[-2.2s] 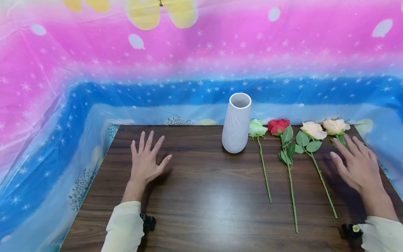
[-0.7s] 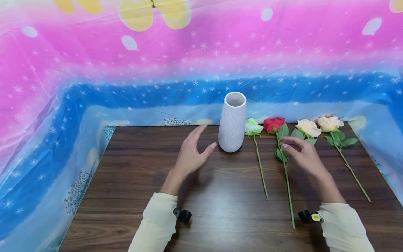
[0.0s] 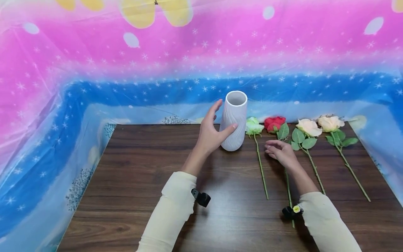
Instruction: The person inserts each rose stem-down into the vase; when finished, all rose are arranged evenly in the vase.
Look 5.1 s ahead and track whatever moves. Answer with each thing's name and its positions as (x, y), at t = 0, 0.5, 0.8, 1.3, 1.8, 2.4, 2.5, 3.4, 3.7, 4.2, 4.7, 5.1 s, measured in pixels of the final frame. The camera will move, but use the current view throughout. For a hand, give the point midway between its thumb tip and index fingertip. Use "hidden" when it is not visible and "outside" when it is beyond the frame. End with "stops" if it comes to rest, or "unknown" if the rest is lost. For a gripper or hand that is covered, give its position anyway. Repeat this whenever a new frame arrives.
pale green rose: (254, 128) (254, 128) (254, 128) (254, 128) (254, 129) (256, 128) (256, 128) (259, 116) (265, 111) (284, 98) (298, 84) (308, 75)
left hand: (224, 111) (231, 102) stops
right hand: (259, 143) (254, 144) (252, 145) (251, 146) (254, 145) (254, 146) (254, 147) (250, 136) (254, 131) (264, 119) (271, 105) (277, 97)

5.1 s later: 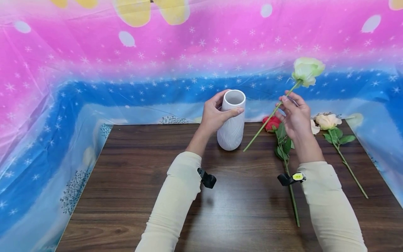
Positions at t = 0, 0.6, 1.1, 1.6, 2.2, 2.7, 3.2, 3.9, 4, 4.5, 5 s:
pale green rose: (306, 74) (315, 48) (333, 33) (354, 20) (348, 16) (335, 18) (320, 21) (307, 25) (306, 26) (298, 31) (282, 37)
right hand: (275, 96) (280, 75) (289, 62) (301, 50) (296, 45) (286, 48) (275, 53) (267, 59) (266, 59) (261, 63) (251, 70)

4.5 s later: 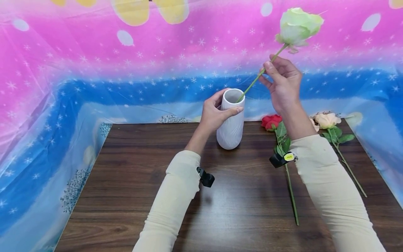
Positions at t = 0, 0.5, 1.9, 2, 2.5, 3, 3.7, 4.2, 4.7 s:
pale green rose: (298, 30) (282, 37) (236, 72) (231, 78) (225, 88) stops
right hand: (261, 62) (251, 70) (231, 89) (232, 91) (234, 95) (242, 98) (258, 108) (274, 116) (274, 126)

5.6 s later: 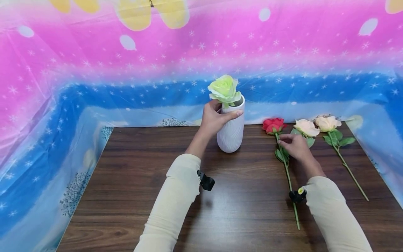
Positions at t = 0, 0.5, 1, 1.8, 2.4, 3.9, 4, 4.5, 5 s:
red rose with leaves: (282, 153) (282, 155) (285, 157) (285, 157) (284, 156) (281, 145) (280, 144) (280, 139) (279, 133)
right hand: (271, 138) (270, 142) (272, 142) (273, 144) (272, 142) (269, 129) (268, 128) (269, 122) (270, 115)

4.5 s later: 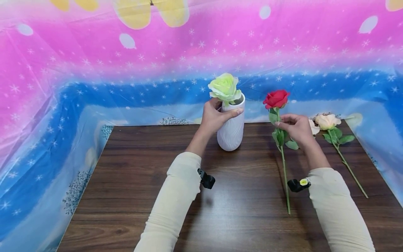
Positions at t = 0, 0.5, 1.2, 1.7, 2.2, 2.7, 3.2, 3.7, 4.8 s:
red rose with leaves: (280, 137) (280, 131) (281, 122) (283, 116) (287, 108) (295, 97) (305, 84) (317, 71) (335, 53)
right hand: (269, 121) (270, 114) (273, 104) (277, 100) (284, 91) (297, 79) (312, 65) (327, 53) (356, 37)

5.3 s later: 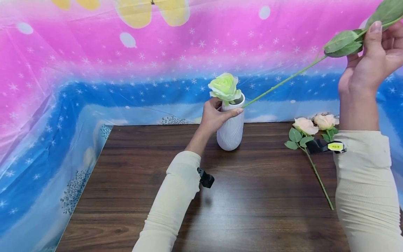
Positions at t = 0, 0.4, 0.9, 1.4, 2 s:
red rose with leaves: (343, 45) (347, 38) (338, 38) (320, 42) hidden
right hand: (370, 32) (377, 28) (366, 22) (341, 24) unknown

